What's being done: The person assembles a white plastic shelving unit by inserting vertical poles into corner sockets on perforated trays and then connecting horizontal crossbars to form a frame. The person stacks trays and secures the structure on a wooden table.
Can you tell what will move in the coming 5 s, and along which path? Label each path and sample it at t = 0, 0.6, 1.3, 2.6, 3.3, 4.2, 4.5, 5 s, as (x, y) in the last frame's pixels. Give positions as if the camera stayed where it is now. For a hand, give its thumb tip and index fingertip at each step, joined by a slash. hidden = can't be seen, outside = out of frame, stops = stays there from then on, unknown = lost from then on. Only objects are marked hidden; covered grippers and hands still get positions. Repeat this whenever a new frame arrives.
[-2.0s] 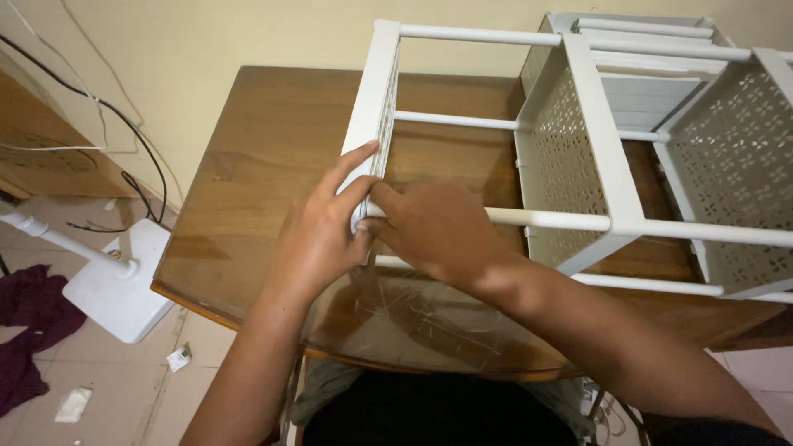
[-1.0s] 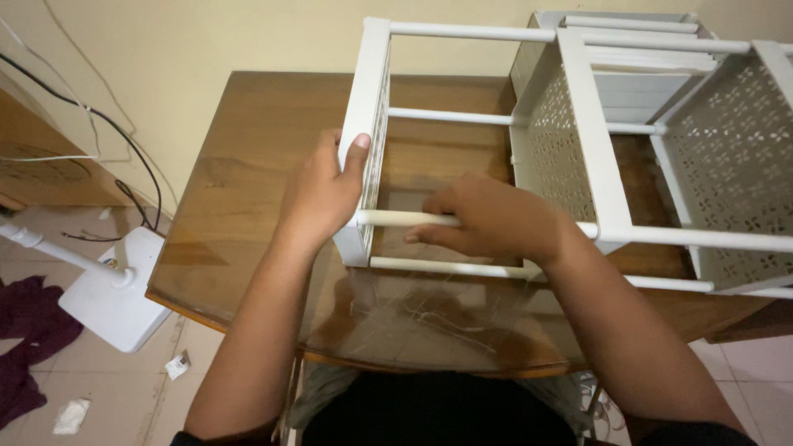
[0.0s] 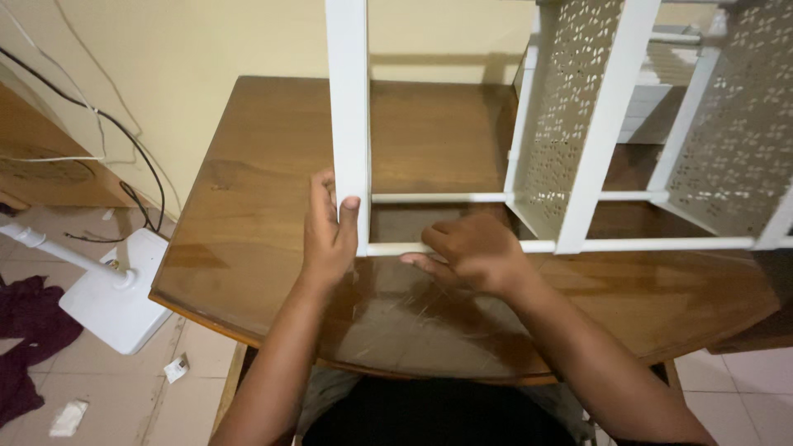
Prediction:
white perforated tray: (352, 118) (362, 118) (365, 126) (356, 120) (368, 120) (318, 111) (306, 117) (273, 173)
white plastic shelving unit: (572, 124) (605, 128) (602, 127) (602, 131) (603, 129) (612, 133) (605, 130) (574, 103)
left hand: (354, 194)/(347, 173) (365, 215)/(357, 206) (375, 208)/(356, 179) (376, 130)/(366, 59) (371, 129)/(345, 57) (339, 149)/(303, 117) (325, 181)/(291, 147) (313, 241)/(296, 205)
right hand: (407, 260)/(440, 251) (421, 154)/(441, 145) (372, 125)/(395, 90) (371, 124)/(374, 91) (364, 128)/(408, 107) (381, 161)/(432, 138) (382, 128)/(415, 116) (384, 93)/(378, 76)

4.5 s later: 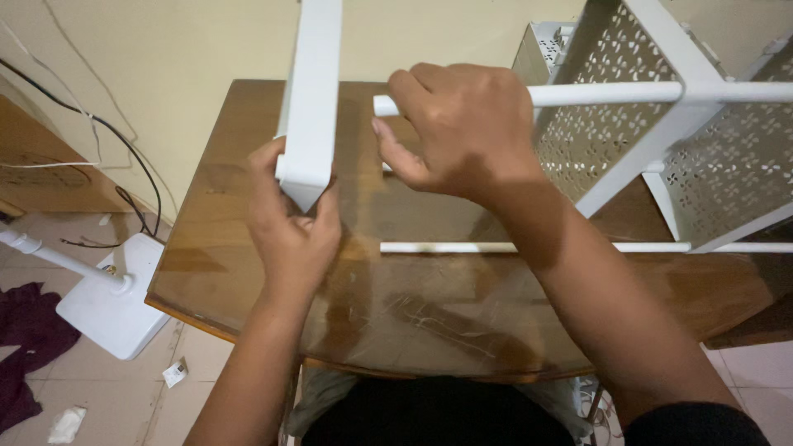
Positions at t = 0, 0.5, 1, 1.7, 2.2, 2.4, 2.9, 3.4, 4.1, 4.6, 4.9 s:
white perforated tray: (307, 111) (277, 168) (323, 225) (340, 229) (370, 197) (373, 199) (348, 194) (284, 188) (266, 178) (286, 158) (289, 147)
white plastic shelving unit: (607, 118) (575, 93) (570, 96) (564, 106) stops
left hand: (328, 176)/(293, 142) (317, 236)/(299, 199) (383, 279)/(371, 249) (400, 308)/(412, 270) (400, 296)/(425, 281) (395, 295)/(422, 283) (383, 269)/(398, 254) (338, 237)/(355, 220) (355, 239)/(346, 207) (361, 221)/(354, 196) (357, 208)/(350, 182)
right hand: (383, 121)/(416, 109) (385, 86)/(378, 70) (390, 58)/(364, 43) (443, 178)/(434, 171) (456, 207)/(462, 181) (469, 219)/(465, 204) (464, 221)/(476, 187) (441, 252)/(442, 237) (441, 260)/(445, 247) (428, 252)/(433, 236) (418, 244)/(421, 230)

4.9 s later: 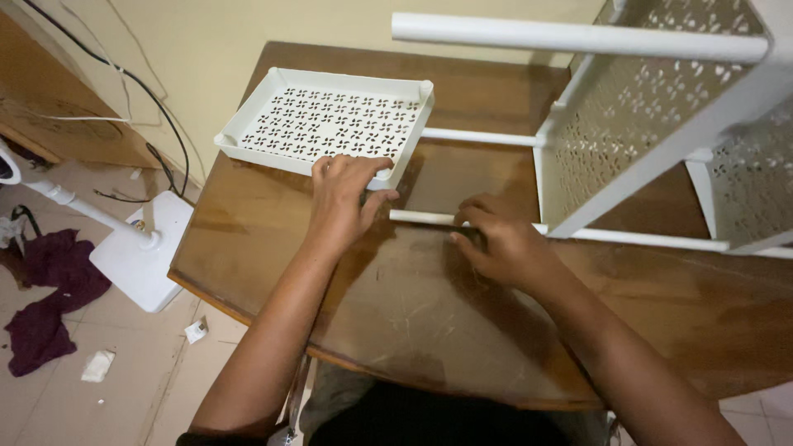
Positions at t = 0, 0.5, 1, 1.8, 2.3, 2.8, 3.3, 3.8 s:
white perforated tray: (330, 126) (337, 84) (336, 68) (342, 66) (347, 50) (345, 30) stops
white plastic shelving unit: (632, 114) (632, 114) (632, 114) (632, 114) (632, 114) (632, 114) (632, 114) (573, 80)
left hand: (392, 193)/(387, 166) (398, 150)/(399, 124) (400, 134)/(404, 114) (401, 144)/(410, 120) (411, 121)/(418, 102) (457, 195)/(473, 181) (519, 124)/(552, 102) (571, 72)/(573, 33)
right hand: (455, 238)/(458, 223) (454, 225)/(458, 212) (459, 238)/(461, 225) (460, 243)/(461, 228) (462, 230)/(463, 220) (488, 200)/(493, 199) (612, 90)/(622, 85) (635, 5)/(619, 8)

